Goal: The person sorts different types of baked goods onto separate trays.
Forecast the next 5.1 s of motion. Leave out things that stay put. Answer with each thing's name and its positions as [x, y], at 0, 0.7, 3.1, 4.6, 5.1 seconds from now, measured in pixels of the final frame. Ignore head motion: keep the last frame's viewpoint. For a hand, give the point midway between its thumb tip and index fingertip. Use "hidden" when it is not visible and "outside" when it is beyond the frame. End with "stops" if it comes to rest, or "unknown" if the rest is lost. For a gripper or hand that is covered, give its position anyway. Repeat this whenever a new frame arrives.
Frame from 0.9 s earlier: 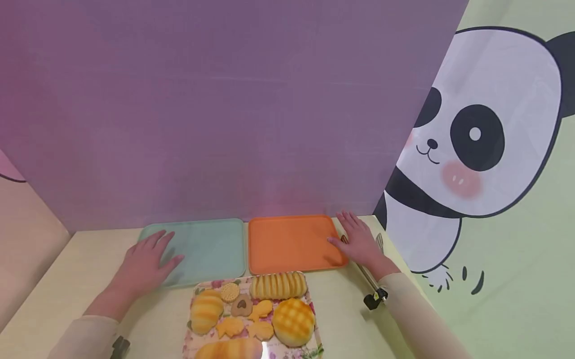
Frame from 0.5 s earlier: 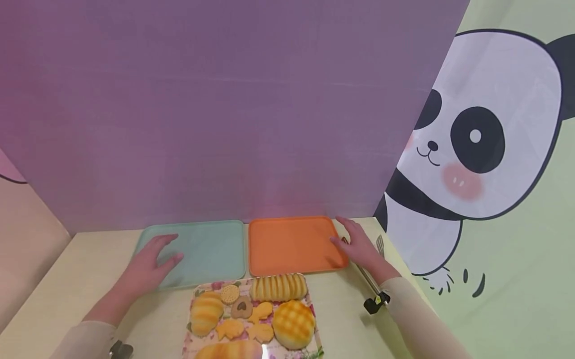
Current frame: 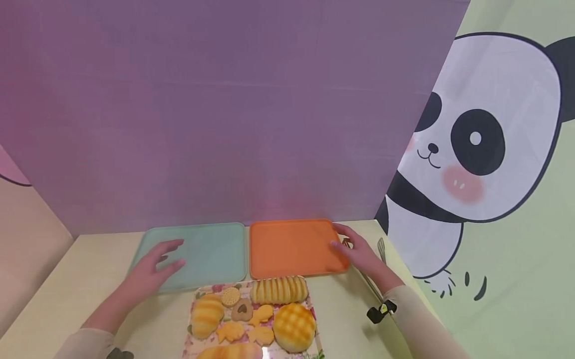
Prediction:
left hand: [180, 248] [181, 263] unknown
right hand: [324, 232] [320, 241] [359, 259] [364, 267] [367, 265]

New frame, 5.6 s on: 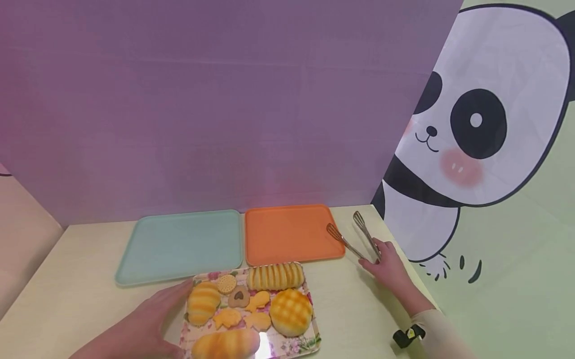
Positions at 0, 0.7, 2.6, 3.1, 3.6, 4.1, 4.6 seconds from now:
metal tongs: [358, 245] [332, 252] [299, 273] [297, 274] [292, 267] [271, 245] [247, 226]
long ridged bread roll: [276, 276] [276, 276] [276, 276] [275, 276] [269, 270] [249, 247] [226, 228]
right hand: [356, 247] [331, 257] [302, 273] [304, 273] [299, 265] [278, 246] [254, 229]

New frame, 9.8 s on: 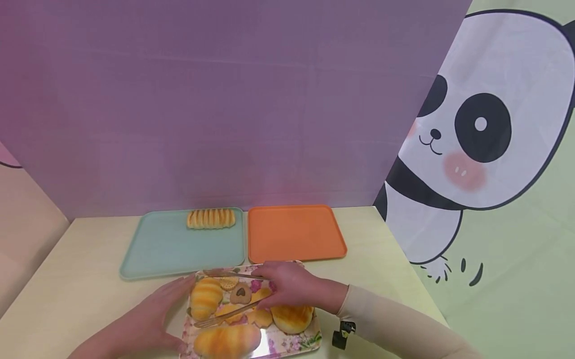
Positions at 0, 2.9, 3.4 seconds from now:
metal tongs: [234, 295] [198, 233] [188, 223]
small striped croissant bun: [206, 298] [171, 232] [164, 223]
right hand: [246, 288] [210, 233] [200, 224]

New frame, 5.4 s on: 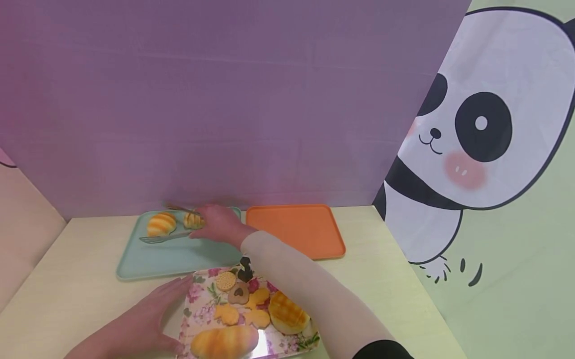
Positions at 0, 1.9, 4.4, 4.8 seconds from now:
metal tongs: [177, 223] [252, 265] [254, 334] [253, 323]
right hand: [187, 225] [259, 264] [267, 322] [268, 313]

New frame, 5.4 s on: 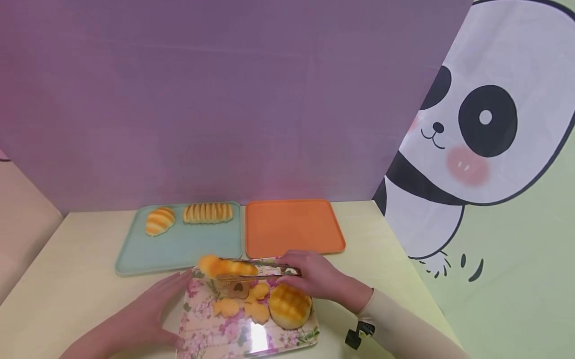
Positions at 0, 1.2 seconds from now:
metal tongs: [256, 270] [223, 238]
oblong golden bread loaf: [227, 268] [199, 237]
right hand: [268, 271] [236, 238]

